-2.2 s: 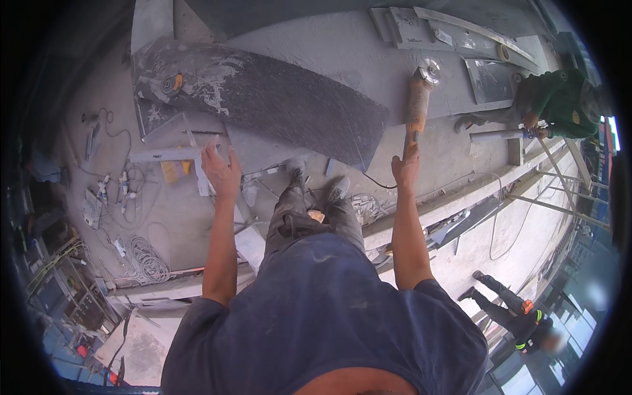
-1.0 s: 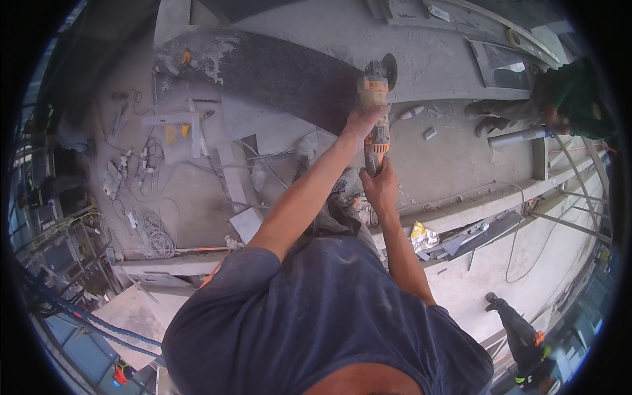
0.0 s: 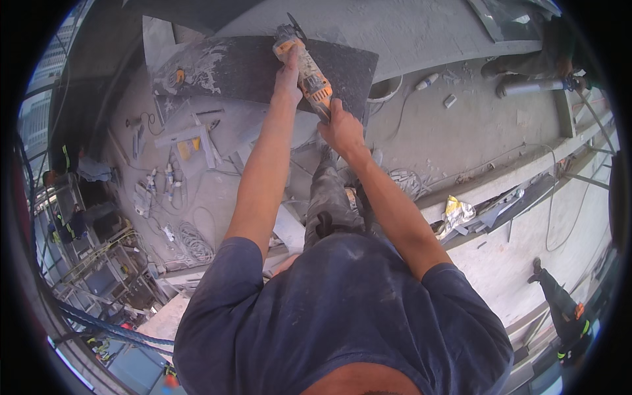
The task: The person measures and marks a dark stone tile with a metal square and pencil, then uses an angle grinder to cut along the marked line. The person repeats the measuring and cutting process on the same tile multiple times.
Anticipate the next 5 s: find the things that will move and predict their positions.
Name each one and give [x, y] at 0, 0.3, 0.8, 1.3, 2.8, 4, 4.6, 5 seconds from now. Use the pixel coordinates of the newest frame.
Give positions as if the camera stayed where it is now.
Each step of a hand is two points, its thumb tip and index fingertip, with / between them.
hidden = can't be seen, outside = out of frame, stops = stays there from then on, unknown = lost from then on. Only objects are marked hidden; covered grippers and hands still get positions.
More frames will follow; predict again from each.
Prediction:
orange and gray angle grinder: [308, 74] [308, 74] [308, 73] [307, 73] [310, 76] [311, 76] [316, 84] [313, 78]
left hand: [292, 46]/[296, 59] [292, 45]/[295, 60] [294, 45]/[295, 58] [291, 44]/[296, 54] [312, 102]/[318, 105] [302, 80]/[305, 88] [305, 67]/[310, 74] [301, 60]/[305, 71]
right hand: [324, 124]/[334, 111] [324, 124]/[333, 111] [323, 123]/[334, 110] [321, 121]/[332, 107] [327, 127]/[336, 109] [329, 127]/[338, 110] [335, 138]/[343, 119] [331, 129]/[339, 112]

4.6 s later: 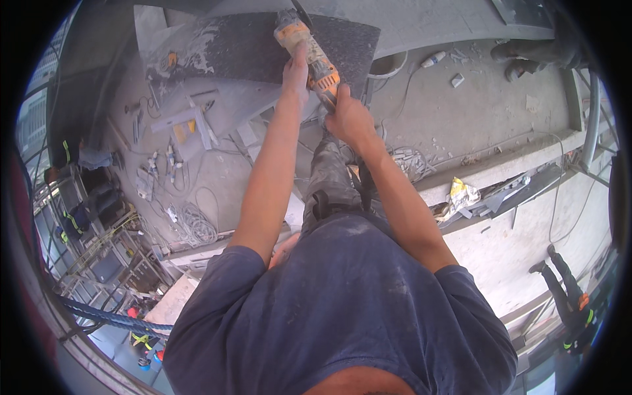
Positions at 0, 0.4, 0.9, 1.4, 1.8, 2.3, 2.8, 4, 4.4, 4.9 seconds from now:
orange and gray angle grinder: [313, 60] [310, 54] [316, 61] [318, 66] [314, 59] [317, 65] [315, 66] [314, 63] [313, 63] [319, 73]
left hand: [300, 42]/[307, 49] [297, 35]/[302, 47] [302, 43]/[303, 54] [304, 46]/[304, 58] [303, 40]/[300, 55] [304, 40]/[302, 51] [304, 40]/[300, 54] [304, 38]/[294, 56] [301, 38]/[301, 49] [307, 50]/[304, 59]
right hand: [334, 116]/[342, 97] [330, 107]/[338, 89] [335, 115]/[343, 97] [335, 122]/[345, 103] [334, 113]/[342, 95] [337, 122]/[346, 104] [336, 121]/[345, 104] [335, 117]/[344, 101] [333, 117]/[343, 101] [339, 131]/[348, 114]

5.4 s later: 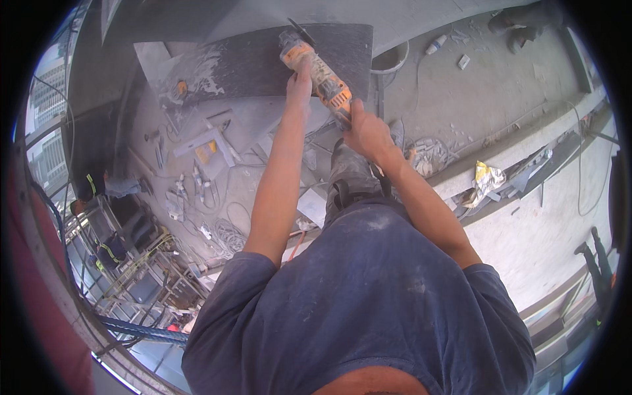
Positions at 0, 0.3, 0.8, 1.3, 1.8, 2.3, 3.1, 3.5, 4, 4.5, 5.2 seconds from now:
orange and gray angle grinder: [321, 77] [315, 69] [322, 78] [326, 83] [312, 65] [329, 86] [320, 76] [331, 87] [327, 80] [314, 67] [324, 77]
left hand: [306, 57]/[307, 68] [300, 51]/[298, 64] [305, 56]/[306, 64] [309, 60]/[311, 69] [298, 45]/[296, 61] [312, 63]/[309, 74] [301, 52]/[301, 68] [317, 63]/[312, 78] [313, 57]/[306, 73] [298, 46]/[296, 62] [316, 65]/[320, 73]
right hand: [351, 132]/[357, 113] [345, 119]/[350, 102] [351, 131]/[357, 112] [355, 137]/[362, 118] [343, 116]/[349, 99] [358, 140]/[364, 123] [348, 126]/[353, 109] [360, 142]/[367, 125] [359, 134]/[363, 117] [345, 116]/[350, 99] [356, 129]/[360, 112]

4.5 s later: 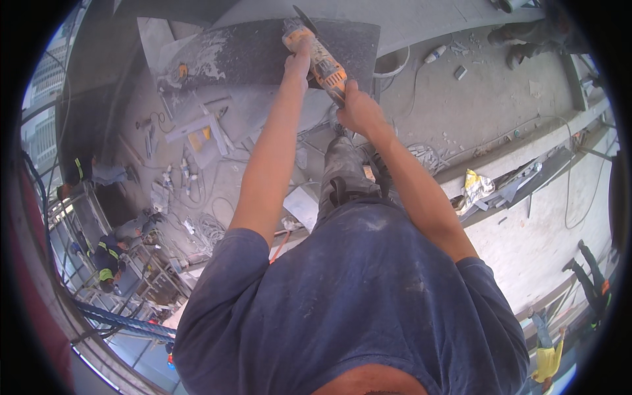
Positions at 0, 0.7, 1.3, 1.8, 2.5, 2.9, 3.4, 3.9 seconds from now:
orange and gray angle grinder: [319, 60] [329, 71] [339, 84] [333, 75] [340, 84] [343, 89] [334, 75] [326, 67]
left hand: [306, 38]/[300, 55] [322, 57]/[323, 68] [330, 69]/[336, 79] [326, 59]/[329, 71] [335, 70]/[337, 82] [338, 75]/[339, 83] [328, 63]/[332, 75] [314, 48]/[321, 56]
right hand: [346, 110]/[352, 94] [355, 124]/[361, 107] [365, 140]/[371, 123] [359, 127]/[365, 111] [366, 141]/[374, 124] [369, 144]/[377, 128] [361, 130]/[368, 113] [354, 122]/[362, 106]

